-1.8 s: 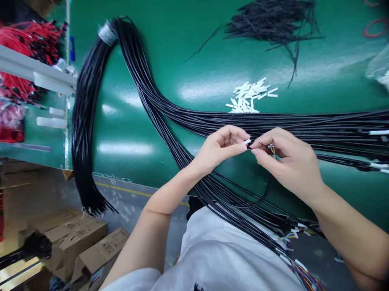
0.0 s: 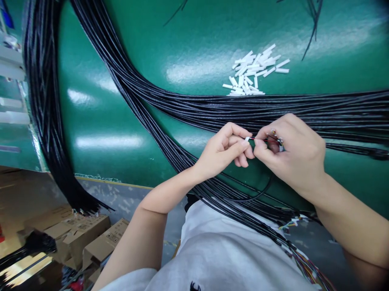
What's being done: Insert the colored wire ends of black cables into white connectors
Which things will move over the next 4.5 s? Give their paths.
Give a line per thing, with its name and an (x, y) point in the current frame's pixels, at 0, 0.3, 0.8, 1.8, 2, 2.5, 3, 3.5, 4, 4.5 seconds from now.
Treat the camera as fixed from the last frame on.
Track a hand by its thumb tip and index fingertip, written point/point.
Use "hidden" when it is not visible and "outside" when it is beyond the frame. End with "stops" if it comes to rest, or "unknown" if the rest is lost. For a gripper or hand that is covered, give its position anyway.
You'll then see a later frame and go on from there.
black cable with colored wire ends: (267, 186) (267, 186) (268, 180) (270, 181) (270, 181) (269, 182) (270, 182) (271, 182) (272, 189) (267, 196)
small white connector: (247, 140) (248, 141) (241, 132) (239, 132) (239, 132) (238, 131) (237, 131) (237, 132) hidden hidden
left hand: (260, 144)/(246, 137) (261, 145)/(244, 140) (253, 132)/(250, 130) (247, 128)/(247, 129) (246, 128)/(247, 130) (243, 127)/(245, 130) (243, 127)/(244, 129) (245, 127)/(244, 133) (254, 130)/(250, 138) (265, 142)/(255, 139)
right hand: (263, 135)/(259, 145) (261, 136)/(256, 146) (267, 125)/(267, 130) (271, 116)/(273, 122) (271, 117)/(273, 123) (266, 122)/(268, 125) (266, 120)/(277, 126) (265, 126)/(277, 127) (259, 139)/(268, 143) (251, 155)/(259, 156)

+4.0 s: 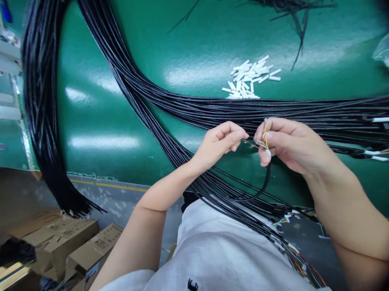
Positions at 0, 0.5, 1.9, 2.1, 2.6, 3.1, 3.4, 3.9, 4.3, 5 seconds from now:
left hand: (251, 129)/(246, 137) (261, 138)/(251, 137) (252, 132)/(239, 136) (253, 133)/(241, 137) (250, 129)/(236, 136) (252, 134)/(246, 133) (253, 136)/(243, 136) (256, 141)/(242, 136) (258, 143)/(244, 138) (246, 126)/(244, 133)
right hand: (254, 136)/(263, 141) (248, 150)/(255, 153) (253, 134)/(252, 141) (247, 140)/(253, 137) (259, 127)/(269, 130) (258, 139)/(262, 145) (256, 139)/(257, 146) (255, 137)/(257, 144) (252, 139)/(256, 146) (260, 123)/(261, 128)

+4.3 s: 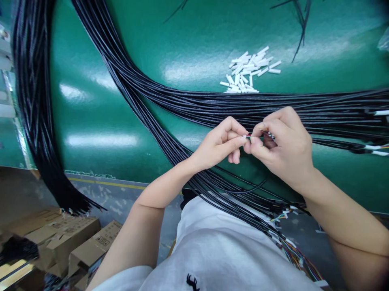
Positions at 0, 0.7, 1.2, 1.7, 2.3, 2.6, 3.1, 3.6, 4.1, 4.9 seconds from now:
left hand: (256, 138)/(242, 134) (244, 120)/(242, 128) (243, 120)/(242, 128) (242, 117)/(240, 126) (244, 118)/(241, 127) (245, 119)/(241, 127) (251, 134)/(245, 138) (251, 120)/(235, 130) (255, 129)/(246, 132) (252, 132)/(243, 133)
right hand: (250, 135)/(255, 141) (259, 117)/(259, 122) (259, 117)/(261, 123) (268, 111)/(274, 119) (265, 117)/(253, 117) (255, 125)/(248, 137) (238, 149)/(250, 152) (266, 114)/(273, 123) (252, 131)/(254, 135) (256, 133)/(254, 140)

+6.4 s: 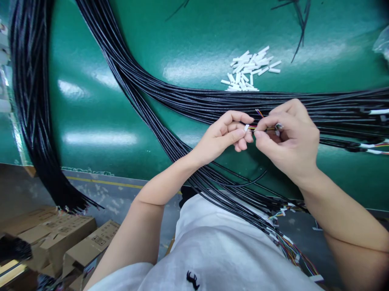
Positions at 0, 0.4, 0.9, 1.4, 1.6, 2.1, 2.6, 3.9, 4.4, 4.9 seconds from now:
small white connector: (246, 128) (246, 129) (246, 131) (246, 133) (246, 132) (239, 125) (236, 123) (237, 123) (237, 123) (244, 129)
left hand: (253, 127)/(250, 123) (252, 128)/(248, 127) (255, 132)/(244, 130) (255, 139)/(242, 132) (256, 136)/(245, 130) (250, 122)/(243, 122) (247, 119)/(240, 120) (248, 119)/(241, 120) (247, 120)/(241, 121) (256, 129)/(250, 127)
right hand: (255, 131)/(256, 137) (258, 130)/(258, 136) (255, 130)/(255, 137) (251, 134)/(254, 140) (253, 132)/(255, 137) (270, 110)/(270, 116) (267, 109)/(268, 116) (267, 110)/(270, 112) (263, 114)/(267, 116) (254, 127)/(255, 133)

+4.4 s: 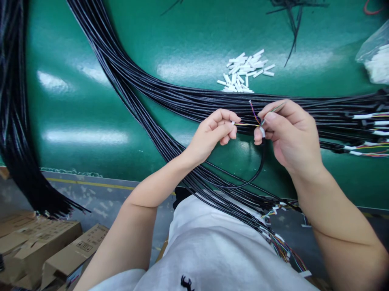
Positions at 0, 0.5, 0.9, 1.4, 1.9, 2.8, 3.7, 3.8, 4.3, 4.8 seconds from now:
black cable with colored wire ends: (260, 170) (256, 176) (258, 178) (258, 177) (258, 178) (262, 171) (261, 171) (260, 171) (259, 172) (257, 175)
small white connector: (233, 124) (240, 130) (241, 128) (240, 130) (241, 130) (239, 129) (239, 129) (239, 129) (238, 130) (240, 127)
left hand: (243, 121)/(237, 121) (251, 130)/(245, 128) (249, 128)/(243, 126) (248, 129)/(240, 128) (251, 137)/(239, 129) (248, 134)/(237, 127) (250, 131)/(238, 128) (250, 129)/(237, 128) (248, 127)/(236, 128) (249, 131)/(242, 124)
right hand: (258, 115)/(262, 118) (249, 128)/(250, 134) (249, 135)/(250, 141) (248, 132)/(249, 139) (250, 131)/(247, 138) (265, 117)/(274, 121) (262, 112)/(263, 122) (262, 113)/(263, 123) (256, 120)/(262, 119) (249, 133)/(248, 137)

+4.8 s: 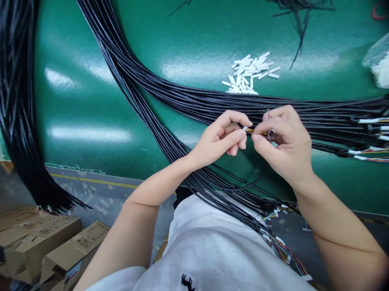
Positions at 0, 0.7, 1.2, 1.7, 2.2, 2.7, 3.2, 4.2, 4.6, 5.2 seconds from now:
small white connector: (244, 129) (245, 131) (246, 132) (243, 135) (240, 124) (241, 128) (238, 136) (249, 122) (247, 127) (247, 129)
left hand: (253, 132)/(246, 125) (252, 130)/(245, 126) (252, 129)/(245, 128) (254, 140)/(241, 132) (250, 121)/(242, 120) (242, 112)/(245, 119) (256, 127)/(240, 129) (255, 129)/(245, 122) (252, 128)/(251, 122) (254, 131)/(250, 126)
right hand: (252, 134)/(251, 138) (252, 134)/(253, 138) (256, 132)/(254, 138) (250, 136)/(249, 141) (270, 114)/(274, 119) (265, 119)/(267, 123) (243, 143)/(252, 134) (254, 133)/(253, 135) (256, 132)/(256, 137) (257, 132)/(256, 138)

